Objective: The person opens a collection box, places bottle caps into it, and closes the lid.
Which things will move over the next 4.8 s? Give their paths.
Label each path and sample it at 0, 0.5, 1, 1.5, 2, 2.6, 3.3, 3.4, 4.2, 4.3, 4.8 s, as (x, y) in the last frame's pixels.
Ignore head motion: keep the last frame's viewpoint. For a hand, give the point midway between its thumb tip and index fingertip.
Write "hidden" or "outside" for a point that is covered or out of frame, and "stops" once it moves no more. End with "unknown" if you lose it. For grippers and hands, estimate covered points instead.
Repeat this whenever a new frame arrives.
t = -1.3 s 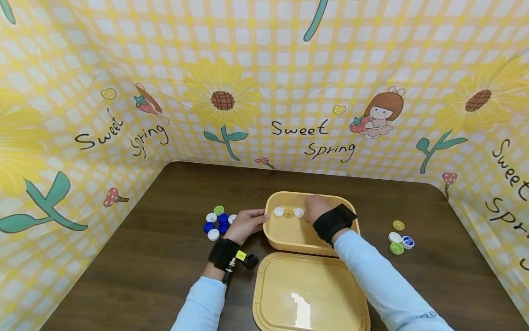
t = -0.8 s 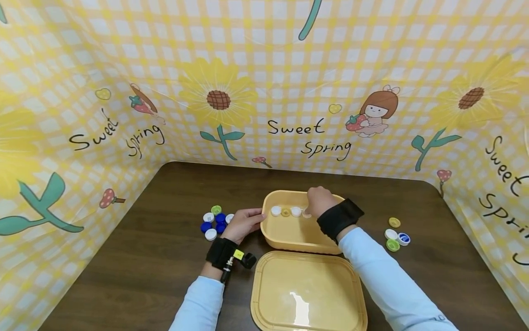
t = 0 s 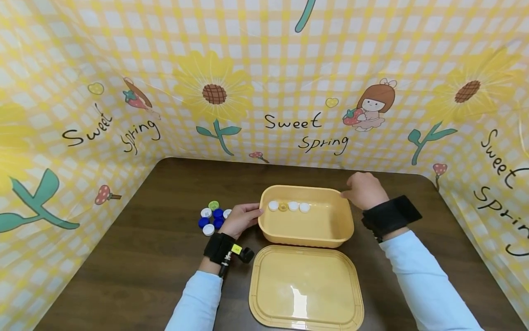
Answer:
blue and white bottle cap: (400, 232) (400, 232) (400, 232) (400, 229) (400, 229) (400, 228) (394, 210) (388, 204) (347, 187) (342, 187) (318, 191)
right hand: (335, 193) (373, 208) (391, 220) (391, 228) (387, 230) (387, 229) (381, 210) (375, 204) (336, 186) (331, 186) (310, 194)

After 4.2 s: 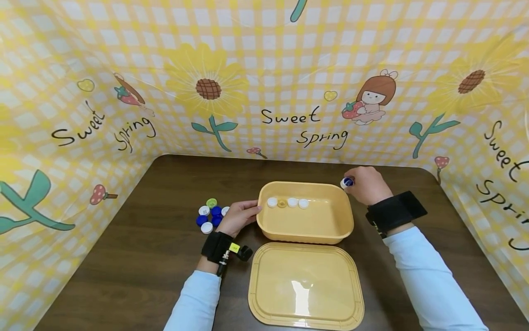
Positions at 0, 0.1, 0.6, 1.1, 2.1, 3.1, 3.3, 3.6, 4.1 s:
blue and white bottle cap: (346, 183) (341, 183) (317, 188) (312, 195) hidden (315, 203) stops
right hand: (335, 182) (330, 183) (309, 191) (309, 196) (305, 198) (309, 197) (318, 189) (342, 182) (380, 206)

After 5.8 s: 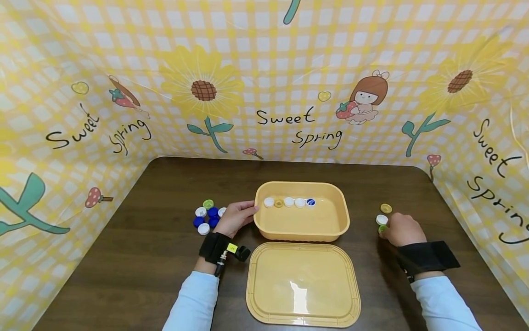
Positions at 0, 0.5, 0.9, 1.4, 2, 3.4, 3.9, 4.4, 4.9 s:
green bottle cap: (382, 231) (384, 219) (377, 201) (338, 186) (293, 193) (263, 214) stops
right hand: (375, 235) (379, 223) (367, 205) (328, 191) (286, 200) (260, 213) (260, 212) (272, 203) (327, 189)

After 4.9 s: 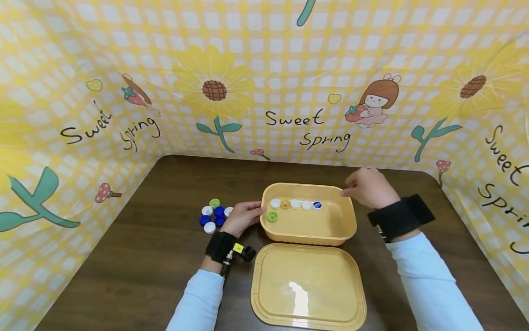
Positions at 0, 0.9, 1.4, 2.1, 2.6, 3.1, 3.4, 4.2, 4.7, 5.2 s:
right hand: (334, 191) (378, 221) (376, 224) (376, 225) (372, 208) (346, 191) (319, 193) (282, 210) (277, 214) (275, 214)

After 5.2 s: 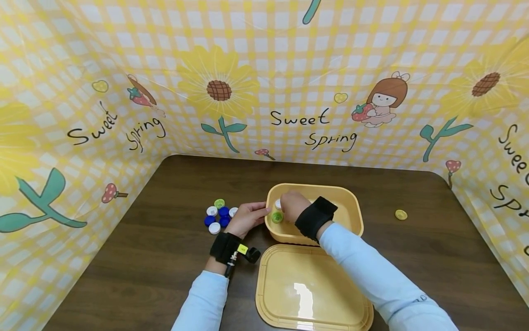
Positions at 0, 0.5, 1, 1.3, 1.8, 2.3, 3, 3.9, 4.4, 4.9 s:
yellow bottle cap: (401, 214) (401, 214) (401, 214) (401, 214) (401, 214) (400, 215) (398, 215) (366, 197) (347, 185) (313, 196)
right hand: (280, 214) (280, 214) (313, 192) (351, 180) (385, 203) (386, 210) (386, 214) (364, 192) (333, 189) (304, 204)

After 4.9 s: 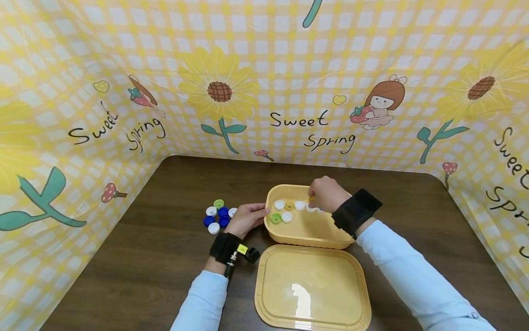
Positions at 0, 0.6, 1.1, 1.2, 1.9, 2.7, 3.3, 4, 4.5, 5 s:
yellow bottle cap: (312, 197) hidden hidden hidden hidden (298, 218) stops
left hand: (262, 206) (262, 206) (262, 207) (262, 207) (262, 207) (262, 207) (261, 207) (260, 207) (255, 202) (216, 192)
right hand: (302, 204) (293, 214) (289, 218) (289, 218) (287, 218) (314, 196) (347, 208) (341, 210) stops

